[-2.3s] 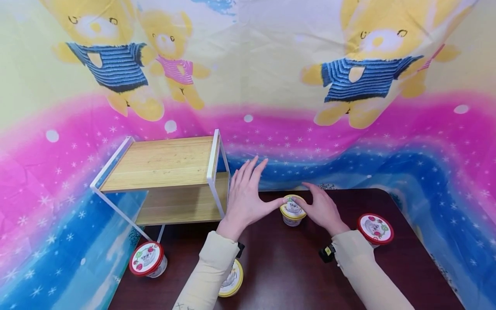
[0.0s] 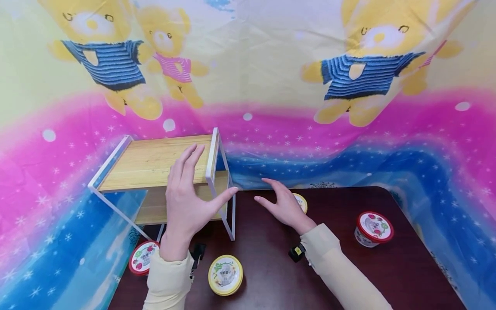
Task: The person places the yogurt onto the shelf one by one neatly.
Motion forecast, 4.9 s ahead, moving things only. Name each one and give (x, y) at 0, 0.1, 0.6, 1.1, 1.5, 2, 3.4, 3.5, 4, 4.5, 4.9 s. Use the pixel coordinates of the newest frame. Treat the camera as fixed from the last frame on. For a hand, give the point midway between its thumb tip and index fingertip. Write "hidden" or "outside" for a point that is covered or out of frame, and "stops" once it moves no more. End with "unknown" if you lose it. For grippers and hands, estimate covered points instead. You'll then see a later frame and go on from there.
left hand: (221, 168) (215, 169) (171, 174) (112, 192) (113, 209) (129, 224) (153, 251) (152, 251) (148, 256) stops
right hand: (262, 189) (261, 188) (256, 188) (247, 187) (236, 186) (222, 190) (211, 192) stops

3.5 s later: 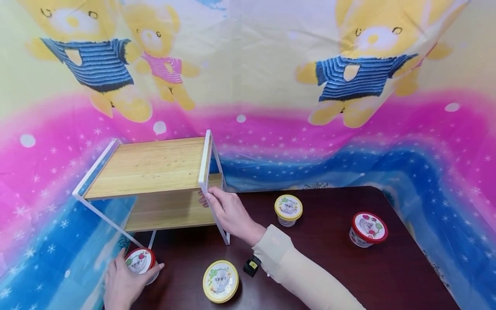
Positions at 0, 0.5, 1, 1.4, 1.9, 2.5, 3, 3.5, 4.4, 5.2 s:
red-lidded yogurt cup: (142, 263) (140, 264) (138, 264) (138, 262) (138, 260) (137, 256) (133, 251) (130, 245) (122, 233) (115, 223)
left hand: (143, 259) (139, 264) (139, 266) (138, 265) (138, 265) (138, 261) (134, 255) (130, 247) (121, 239) (112, 230)

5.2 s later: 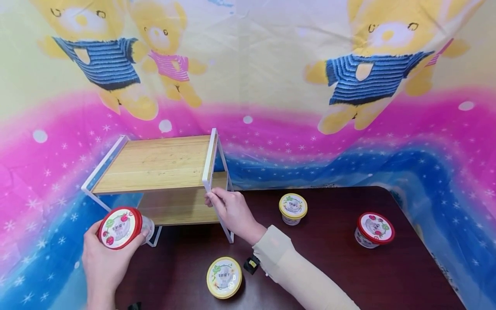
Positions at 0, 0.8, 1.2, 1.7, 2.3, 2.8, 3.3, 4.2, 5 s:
red-lidded yogurt cup: (124, 228) (118, 219) (109, 216) (100, 213) (89, 205) (81, 196) (82, 187) (87, 168) (96, 161)
left hand: (120, 226) (114, 216) (105, 213) (96, 209) (87, 201) (79, 192) (78, 183) (85, 163) (92, 155)

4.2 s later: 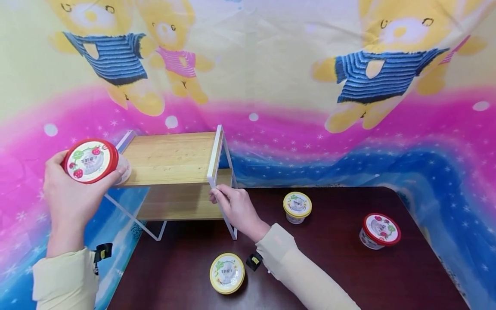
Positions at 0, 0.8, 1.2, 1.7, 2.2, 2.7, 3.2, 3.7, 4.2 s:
red-lidded yogurt cup: (95, 163) (104, 156) (110, 153) (113, 153) stops
left hand: (93, 157) (100, 150) (106, 148) (108, 147) (110, 146) (113, 146) (107, 144) (103, 141) (99, 144)

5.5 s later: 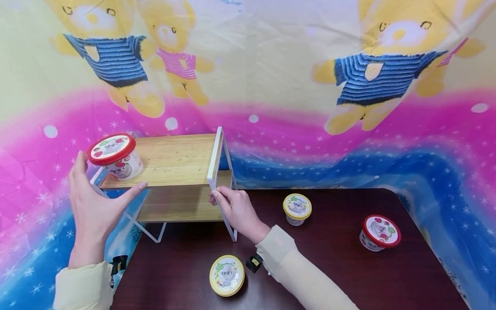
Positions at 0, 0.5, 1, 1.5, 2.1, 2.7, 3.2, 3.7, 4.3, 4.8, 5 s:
left hand: (113, 167) (120, 179) (132, 193) (139, 201) (147, 206) (153, 212) (164, 221) (178, 228) (194, 236) (205, 244) (212, 250)

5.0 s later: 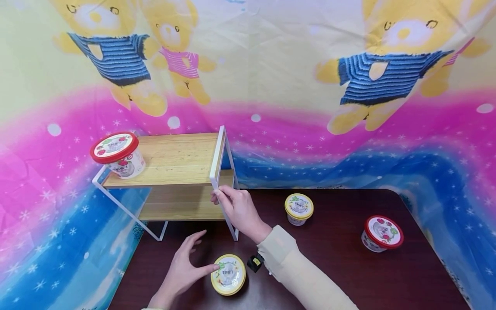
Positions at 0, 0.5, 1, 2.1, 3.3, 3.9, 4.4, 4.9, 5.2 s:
yellow-lidded yogurt cup: (229, 275) (229, 275) (229, 275) (230, 274) (231, 273) (230, 267) (228, 266) (224, 262) (220, 260)
left hand: (214, 249) (228, 261) (236, 268) (237, 276) (236, 275) (234, 269) (233, 268) (229, 264) (226, 260)

